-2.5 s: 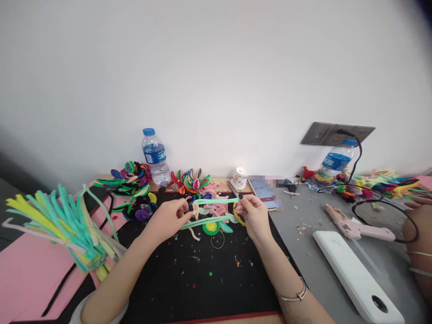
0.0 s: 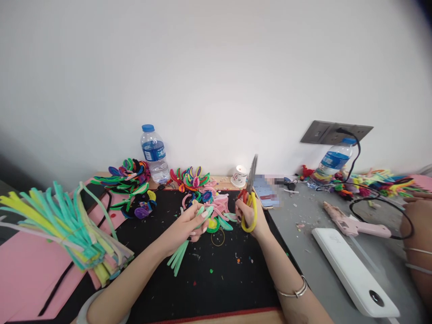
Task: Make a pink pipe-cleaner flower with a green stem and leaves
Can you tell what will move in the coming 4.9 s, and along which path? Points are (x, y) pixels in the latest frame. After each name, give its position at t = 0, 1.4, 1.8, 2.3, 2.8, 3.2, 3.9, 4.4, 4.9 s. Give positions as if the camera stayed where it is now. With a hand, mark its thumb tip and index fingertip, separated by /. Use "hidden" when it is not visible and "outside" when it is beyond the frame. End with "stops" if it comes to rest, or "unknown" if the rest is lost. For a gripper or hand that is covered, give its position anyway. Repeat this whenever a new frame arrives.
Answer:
mint green pipe cleaner bunch: (188, 241) (192, 243) (191, 246) (192, 243) (190, 222) (181, 208) (182, 205) (191, 199) (192, 201)
red and yellow scissors: hidden (230, 207) (229, 207) (230, 205) (234, 203) (228, 212) (223, 221) stops

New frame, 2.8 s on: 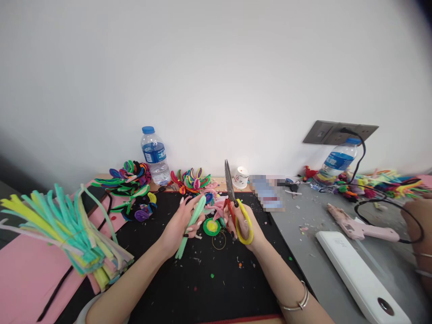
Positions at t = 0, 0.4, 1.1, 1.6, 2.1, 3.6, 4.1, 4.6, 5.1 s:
mint green pipe cleaner bunch: (191, 225) (182, 211) (182, 208) (192, 202) (192, 204) (194, 207) (186, 207) (193, 206) (194, 204)
red and yellow scissors: (235, 206) (229, 216) (224, 225) stops
left hand: (188, 198)/(207, 196) (170, 195)/(183, 180) (178, 200)/(187, 182) (191, 205)/(197, 190) (192, 202)/(197, 216) (193, 202)/(193, 201) (183, 199)/(181, 199) (190, 206)/(190, 203) (193, 207)/(194, 198)
right hand: (232, 202)/(227, 214) (232, 211)/(223, 226) (224, 221)/(219, 235) (226, 219)/(222, 241) (222, 223)/(220, 246) (224, 221)/(221, 243) (222, 224)/(221, 247) (224, 221)/(219, 245) (225, 220)/(219, 244)

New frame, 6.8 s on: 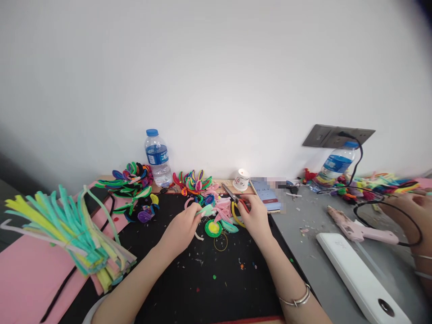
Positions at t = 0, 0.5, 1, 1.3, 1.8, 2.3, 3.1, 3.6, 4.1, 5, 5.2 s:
mint green pipe cleaner bunch: (205, 212) (210, 217) (232, 225) (222, 236) (209, 240) (216, 220) (170, 221) (178, 197) (168, 224) stops
pink hot glue gun: (354, 229) (354, 229) (354, 229) (354, 229) (354, 229) (354, 229) (354, 229) (351, 228) (322, 222) (248, 208) (241, 212)
blue and purple pipe-cleaner disc: (209, 200) (209, 200) (209, 200) (209, 200) (209, 200) (209, 200) (209, 200) (209, 200) (212, 199) (209, 208) (207, 211)
left hand: (200, 214)/(202, 217) (201, 214)/(203, 217) (183, 201)/(185, 192) (208, 220)/(212, 211) (214, 229)/(213, 238) (181, 201)/(182, 192) (205, 227)/(203, 233) (188, 203)/(188, 193) (212, 200)/(212, 199) (206, 208)/(209, 204) (206, 211)/(205, 201)
right hand: (239, 204)/(238, 200) (227, 208)/(229, 214) (247, 197)/(247, 206) (234, 203)/(234, 211) (226, 211)/(226, 209) (238, 201)/(238, 202) (295, 207)/(286, 198) (359, 228)/(350, 221) unknown

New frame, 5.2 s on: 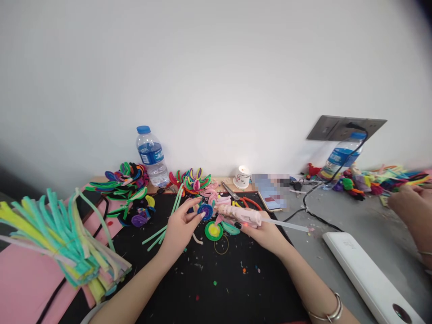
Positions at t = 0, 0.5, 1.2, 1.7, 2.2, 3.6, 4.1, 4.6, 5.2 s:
pink hot glue gun: (242, 215) (236, 218) (236, 217) (235, 217) (235, 218) (312, 207) (319, 213) stops
blue and purple pipe-cleaner disc: (205, 212) (209, 217) (208, 217) (208, 217) (207, 215) (199, 208) (193, 205) (196, 205) (199, 208)
left hand: (204, 213)/(203, 201) (209, 216)/(208, 210) (208, 217)/(206, 210) (208, 218)/(206, 211) (206, 218)/(206, 210) (198, 209)/(196, 201) (192, 205)/(192, 197) (197, 205)/(196, 198) (201, 208)/(199, 201)
right hand: (239, 225)/(229, 212) (235, 227)/(226, 217) (235, 227)/(225, 217) (235, 226)/(224, 215) (235, 226)/(230, 226) (316, 212)/(317, 213) (251, 203)/(246, 202) (220, 189)/(217, 191) (214, 188)/(213, 186)

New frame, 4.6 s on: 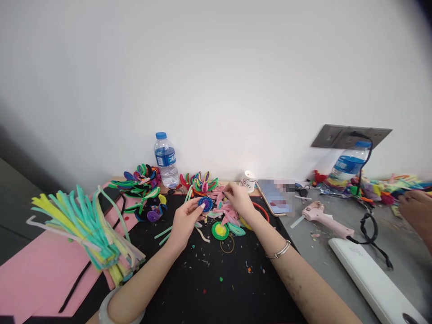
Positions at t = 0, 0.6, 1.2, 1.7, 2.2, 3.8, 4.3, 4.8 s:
pink hot glue gun: (324, 218) (324, 218) (324, 218) (324, 218) (324, 218) (324, 218) (317, 212) (288, 214)
blue and purple pipe-cleaner disc: (205, 204) (207, 208) (210, 211) (211, 212) (210, 211) (209, 218) (210, 213) (211, 213)
pink pipe-cleaner petal: (220, 192) (217, 192) (218, 193) (219, 196) (220, 197) (213, 205) (212, 202) (210, 202)
left hand: (206, 204)/(205, 199) (209, 207)/(208, 201) (212, 209)/(210, 205) (213, 210)/(211, 205) (212, 210)/(211, 206) (214, 214)/(212, 211) (211, 212)/(209, 208) (211, 210)/(209, 210)
right hand: (226, 191)/(224, 193) (222, 189)/(221, 188) (217, 198)/(215, 197) (216, 200)/(213, 199) (216, 199)/(222, 207) (287, 209)/(287, 205) (315, 220)/(324, 214) unknown

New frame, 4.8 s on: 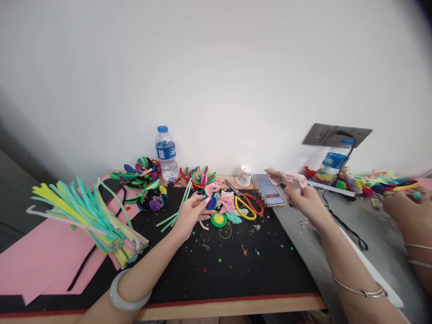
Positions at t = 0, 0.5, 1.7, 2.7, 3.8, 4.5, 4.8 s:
pink hot glue gun: (281, 202) (241, 201) (246, 199) (308, 202) stops

